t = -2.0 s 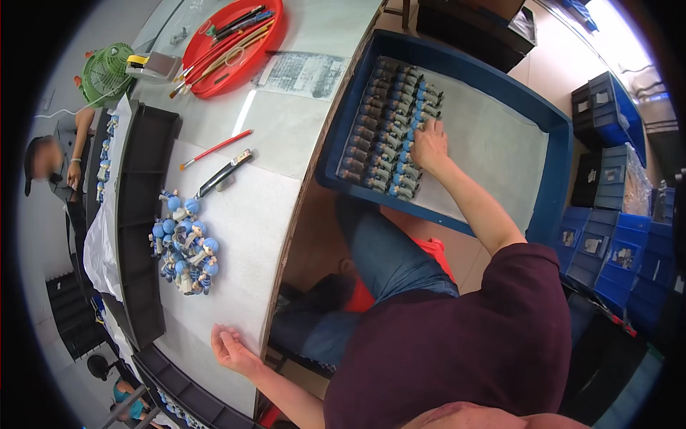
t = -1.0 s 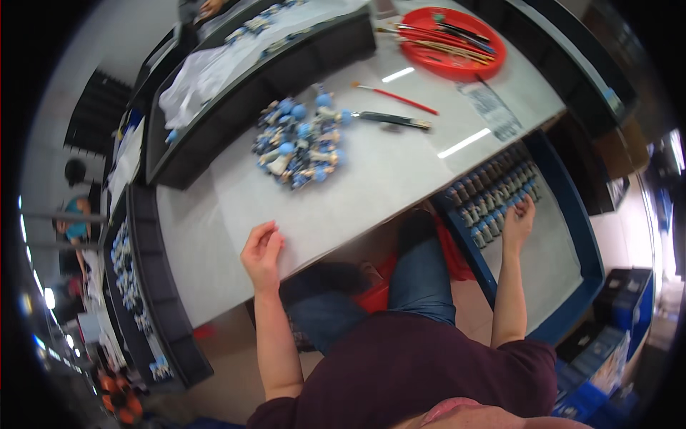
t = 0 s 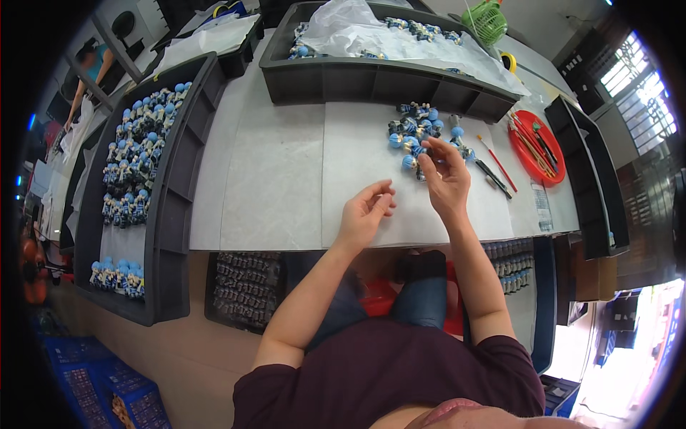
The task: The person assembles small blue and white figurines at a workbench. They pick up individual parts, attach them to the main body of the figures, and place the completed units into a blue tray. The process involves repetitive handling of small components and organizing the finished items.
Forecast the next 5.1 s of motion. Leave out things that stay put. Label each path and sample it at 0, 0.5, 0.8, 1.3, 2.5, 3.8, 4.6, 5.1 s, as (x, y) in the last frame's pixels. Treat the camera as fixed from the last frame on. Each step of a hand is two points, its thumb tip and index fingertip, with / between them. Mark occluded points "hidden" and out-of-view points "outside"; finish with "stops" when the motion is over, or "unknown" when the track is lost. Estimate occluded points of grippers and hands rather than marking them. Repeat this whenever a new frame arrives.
blue-haired figurine with grey cape: (418, 164) (380, 187) stops
left hand: (387, 196)/(391, 183) (368, 182)/(371, 171) (368, 180)/(370, 170) (368, 182)/(372, 173) (369, 191)/(368, 168) unknown
right hand: (423, 156)/(428, 141) (388, 204)/(389, 189) (398, 195)/(390, 188) (400, 196)/(394, 186) (388, 204)/(400, 178) stops

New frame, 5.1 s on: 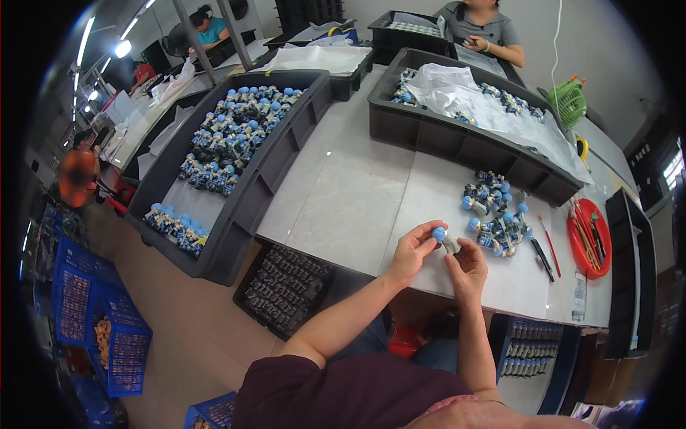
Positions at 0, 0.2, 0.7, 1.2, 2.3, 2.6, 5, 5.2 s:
right hand: (447, 257)/(458, 241) (447, 258)/(459, 241) (447, 258)/(459, 241) (447, 259)/(460, 242) (445, 260)/(456, 244) (454, 256)/(459, 248) (480, 241)/(482, 224) (475, 233)/(476, 216)

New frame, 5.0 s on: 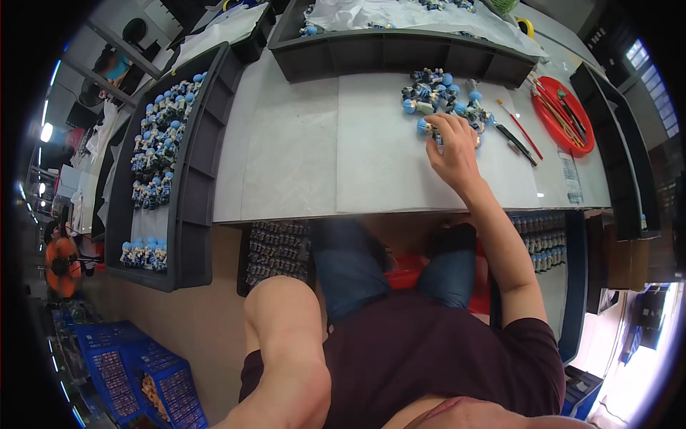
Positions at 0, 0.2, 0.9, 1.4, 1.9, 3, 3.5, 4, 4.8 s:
blue-haired figurine with grey cape: (430, 127) (424, 126) (413, 157) (406, 156) (412, 153) (404, 156) (403, 152) (403, 154) (398, 156)
right hand: (435, 141)/(431, 121) (430, 134)/(423, 117) (413, 164)/(414, 146) (407, 170)/(409, 145) (414, 167)/(420, 143) (415, 162)/(413, 151) (420, 157)/(413, 148) (409, 169)/(411, 147) (416, 161)/(417, 142)

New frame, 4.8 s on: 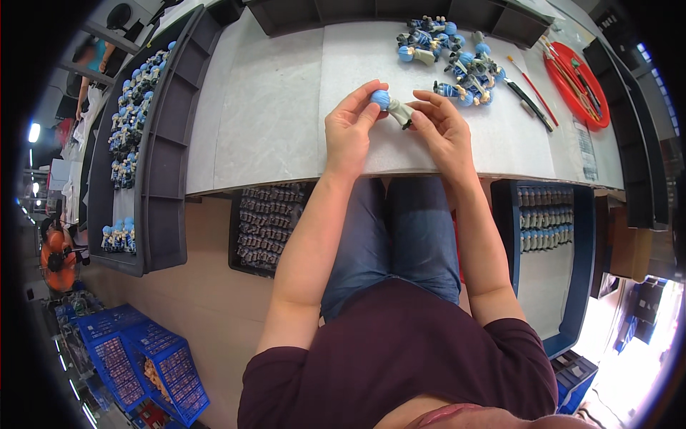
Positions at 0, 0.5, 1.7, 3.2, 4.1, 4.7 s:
blue-haired figurine with grey cape: (392, 108) (394, 110) (499, 266) hidden hidden hidden
blue-haired figurine with grey cape: (449, 91) (449, 91) hidden (413, 90) (389, 113) (393, 110)
left hand: (378, 104)/(379, 82) (377, 107)/(379, 84) (346, 98)/(349, 85) (398, 111)/(397, 89) (371, 98)/(378, 86) (374, 106)/(374, 87)
right hand: (414, 115)/(415, 93) (415, 115)/(415, 99) (497, 273)/(503, 267) (418, 85)/(421, 70) (402, 128)/(396, 108) (403, 135)/(411, 95)

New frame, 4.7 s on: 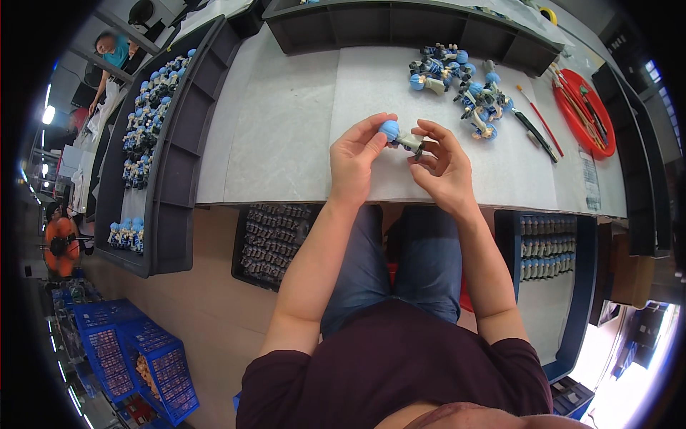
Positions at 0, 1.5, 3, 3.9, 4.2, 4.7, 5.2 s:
blue-haired figurine with grey cape: (401, 138) (405, 137) (402, 140) (524, 192) (530, 293) (503, 291) hidden
left hand: (383, 133)/(385, 113) (391, 139)/(392, 116) (388, 136)/(390, 114) (368, 128)/(374, 121) (361, 125)/(365, 119) (366, 124)/(368, 119) (392, 139)/(396, 131)
right hand: (409, 163)/(419, 124) (410, 158)/(420, 126) (407, 163)/(416, 128) (519, 204)/(537, 193) (525, 297)/(533, 293) (501, 295)/(507, 290) (552, 214)/(559, 202)

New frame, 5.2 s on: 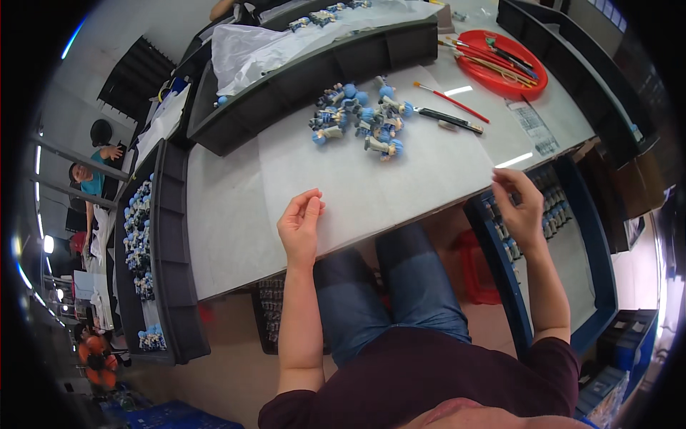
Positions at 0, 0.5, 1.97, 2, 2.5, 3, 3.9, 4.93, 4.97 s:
blue-haired figurine with grey cape: (383, 147) (363, 149) (322, 198) stops
left hand: (315, 199)/(317, 190) (335, 202)/(331, 186) (302, 193)/(309, 179) (302, 192)/(309, 179) (304, 193)/(310, 180) (303, 192)/(309, 179) (306, 195)/(307, 178) (313, 200)/(307, 178) (313, 200)/(307, 178)
right hand: (497, 185)/(496, 170) (358, 154)/(352, 132) (329, 220)/(329, 197) (329, 220)/(329, 197) (329, 219)/(329, 193) (330, 219)/(329, 192) (331, 214)/(331, 185) (333, 214)/(332, 177) (333, 213)/(332, 177)

